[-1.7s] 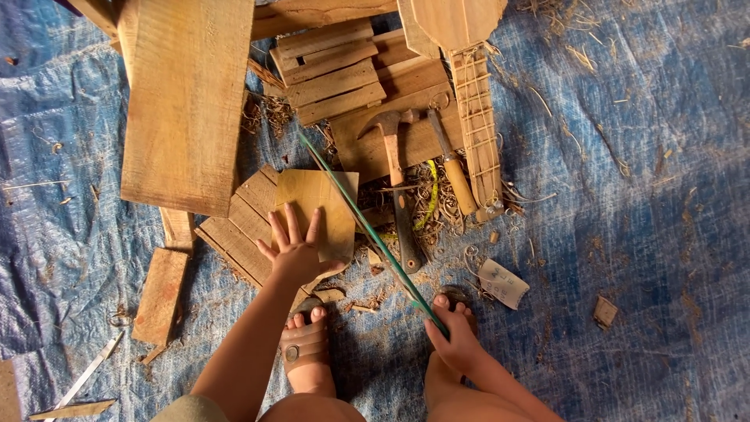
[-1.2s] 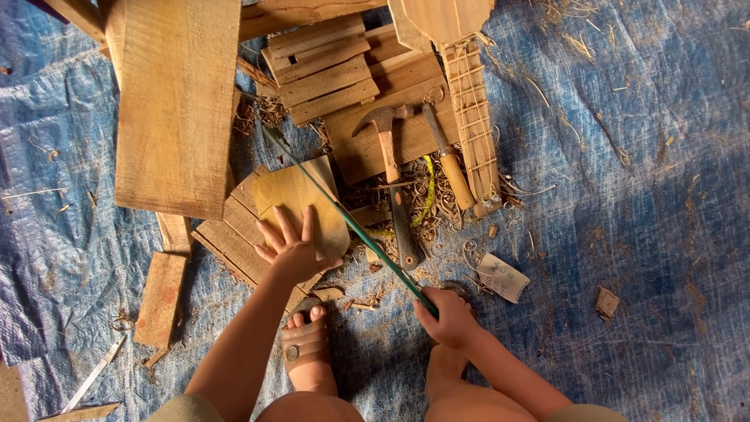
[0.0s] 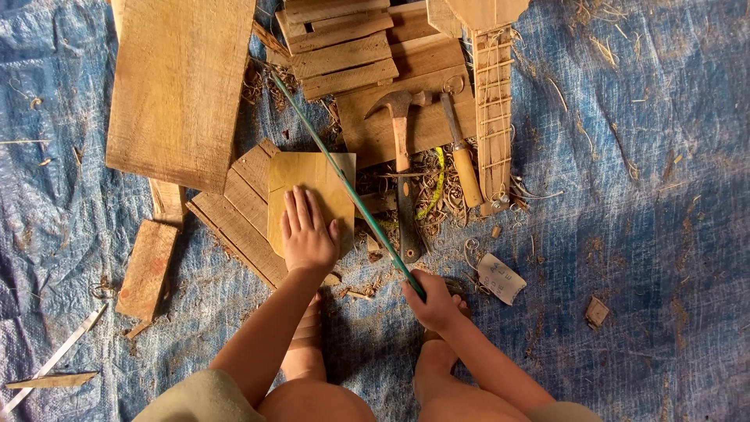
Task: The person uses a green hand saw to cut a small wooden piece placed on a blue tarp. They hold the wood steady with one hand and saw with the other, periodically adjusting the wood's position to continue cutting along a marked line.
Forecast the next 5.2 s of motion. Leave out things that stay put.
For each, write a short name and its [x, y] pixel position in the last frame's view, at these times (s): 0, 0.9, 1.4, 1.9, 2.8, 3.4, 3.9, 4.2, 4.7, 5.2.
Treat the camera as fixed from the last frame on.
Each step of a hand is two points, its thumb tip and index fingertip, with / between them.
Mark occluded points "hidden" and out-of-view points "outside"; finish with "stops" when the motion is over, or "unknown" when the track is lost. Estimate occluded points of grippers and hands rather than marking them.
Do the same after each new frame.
green hacksaw: [349, 189] [357, 200] [341, 177] [356, 209] [338, 183] [382, 221] [347, 198] [358, 205] [375, 231] [366, 230]
right hand: [403, 281]/[403, 295] [412, 293]/[418, 312] [393, 268]/[396, 284] [405, 299]/[410, 317] [391, 280]/[399, 291] [426, 320]/[419, 322] [403, 291]/[403, 302] [411, 302]/[412, 314] [430, 323]/[423, 299] [419, 323]/[430, 332]

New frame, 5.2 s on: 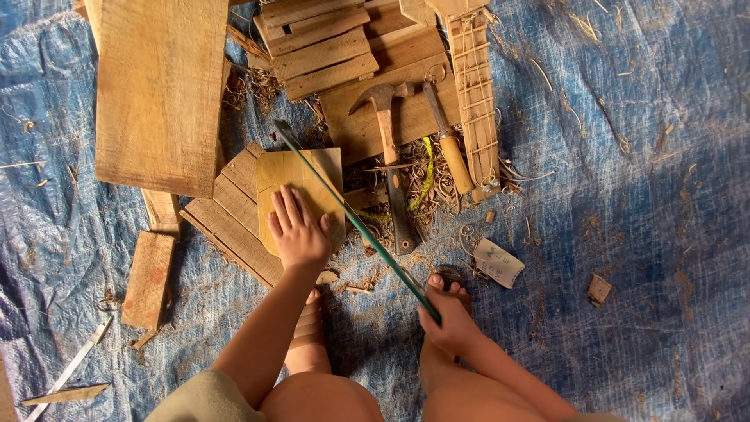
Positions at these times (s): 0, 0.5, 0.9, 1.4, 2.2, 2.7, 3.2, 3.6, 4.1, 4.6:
green hacksaw: [356, 220] [317, 174] [373, 237] [332, 184] [339, 194] [328, 183] [386, 245] [316, 173] [365, 222] [352, 199]
right hand: [416, 309]/[427, 316] [378, 264]/[387, 277] [436, 325]/[445, 338] [396, 276]/[401, 288] [401, 288]/[409, 299] [392, 268]/[396, 283] [451, 326]/[455, 348] [386, 260]/[388, 278] [430, 311]/[419, 288] [413, 291]/[417, 309]

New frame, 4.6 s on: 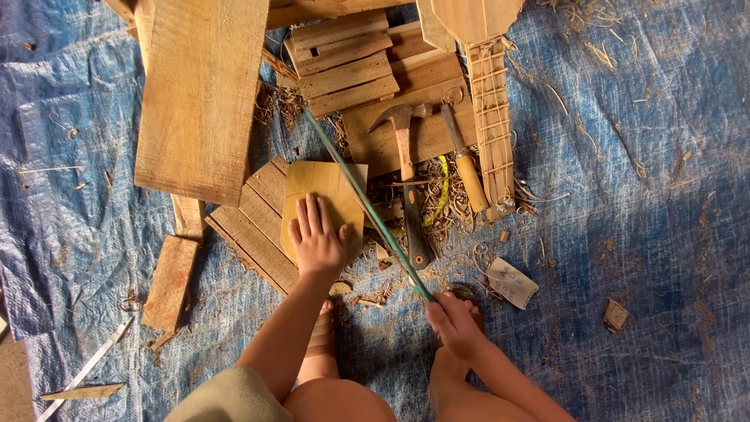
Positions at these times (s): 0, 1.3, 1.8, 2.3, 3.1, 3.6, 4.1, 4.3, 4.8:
green hacksaw: [371, 211] [355, 199] [386, 237] [356, 201] [390, 239] [350, 199] [366, 220] [352, 199] [370, 225]
small thin yellowish wooden board: [325, 213] [319, 210] [318, 207] [317, 210] [316, 207] [310, 210] stops
right hand: [428, 304]/[432, 323] [418, 291]/[425, 305] [452, 329]/[435, 330] [421, 293]/[430, 309] [454, 320]/[444, 320] [412, 287]/[417, 301] [427, 305]/[424, 312] [412, 290]/[417, 304] [434, 309]/[432, 301]

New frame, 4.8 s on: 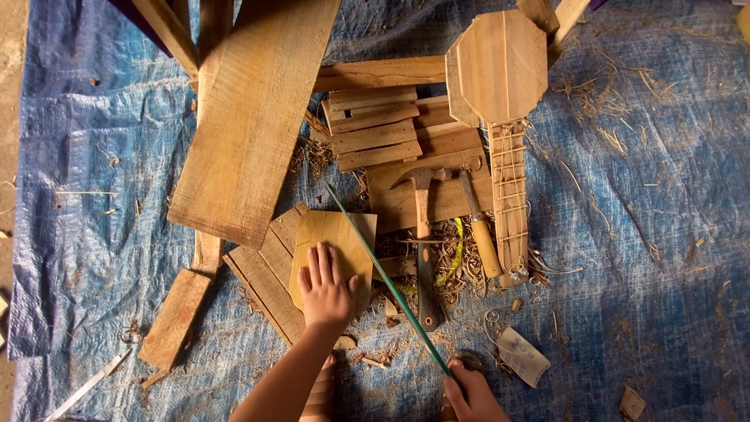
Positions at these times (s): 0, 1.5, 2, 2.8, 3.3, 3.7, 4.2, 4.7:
green hacksaw: [388, 281] [393, 300] [386, 280] [380, 282] [390, 288] [392, 278] [381, 271] [416, 319]
right hand: [446, 376]/[444, 367] [463, 371]/[460, 359] [438, 372]/[438, 361] [432, 370]/[435, 382] [444, 379]/[446, 393] [446, 384]/[445, 398] [433, 368]/[439, 384] [476, 421]/outside

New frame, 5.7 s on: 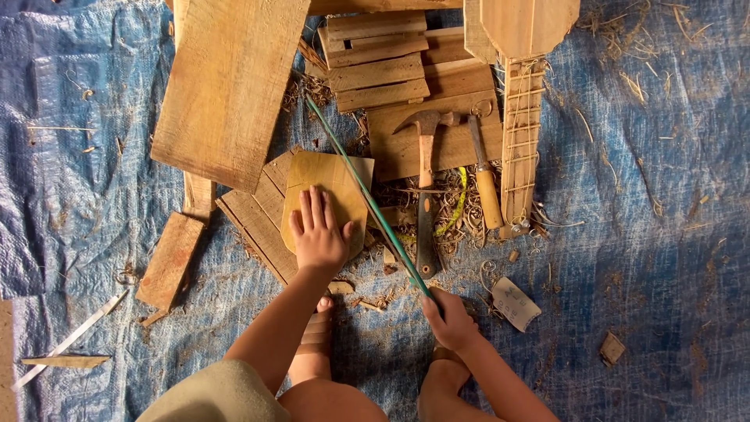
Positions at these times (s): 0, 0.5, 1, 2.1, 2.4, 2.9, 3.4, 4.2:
green hacksaw: [374, 206] [404, 246] [418, 230] [368, 196] [371, 195] [390, 228] [380, 216] [412, 266]
right hand: [421, 301]/[427, 316] [460, 351]/[453, 365] [466, 342]/[465, 358] [418, 297]/[419, 309] [418, 298]/[418, 312] [429, 330]/[437, 344] [427, 312]/[430, 323] [461, 357]/[468, 374]

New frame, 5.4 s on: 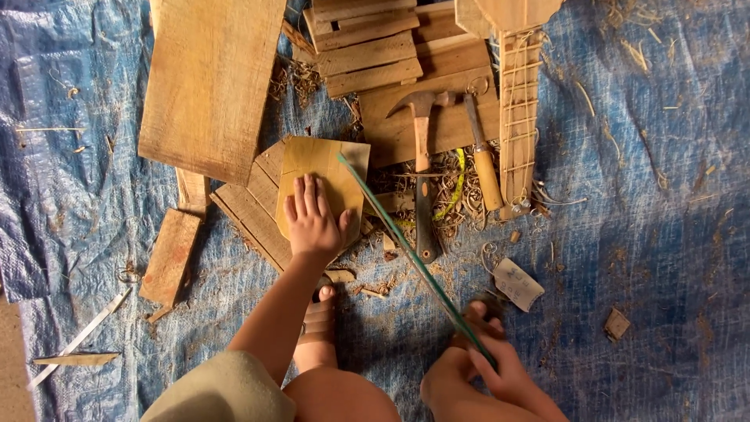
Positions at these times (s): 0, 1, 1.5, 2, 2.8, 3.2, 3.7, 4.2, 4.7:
green hacksaw: [414, 258] [361, 177] [367, 208] [378, 198] [385, 179] [394, 185] [350, 170] stops
small thin yellowish wooden board: [322, 192] [322, 192] [320, 194] [318, 197] [301, 192] [292, 202] [293, 196] stops
left hand: [349, 208]/[316, 180] [351, 212]/[319, 183] [350, 211]/[317, 182] [320, 216]/[263, 188] [276, 203]/[274, 191] [277, 206]/[274, 195] [278, 196]/[265, 204] [278, 192]/[262, 204] [280, 189]/[262, 201]
right hand: [471, 347]/[457, 325] [417, 271]/[414, 286] [416, 300]/[423, 311] [428, 290]/[434, 305] [436, 294]/[437, 313] [437, 300]/[436, 315] [435, 303]/[437, 320] [431, 300]/[434, 320] [435, 295]/[441, 320]

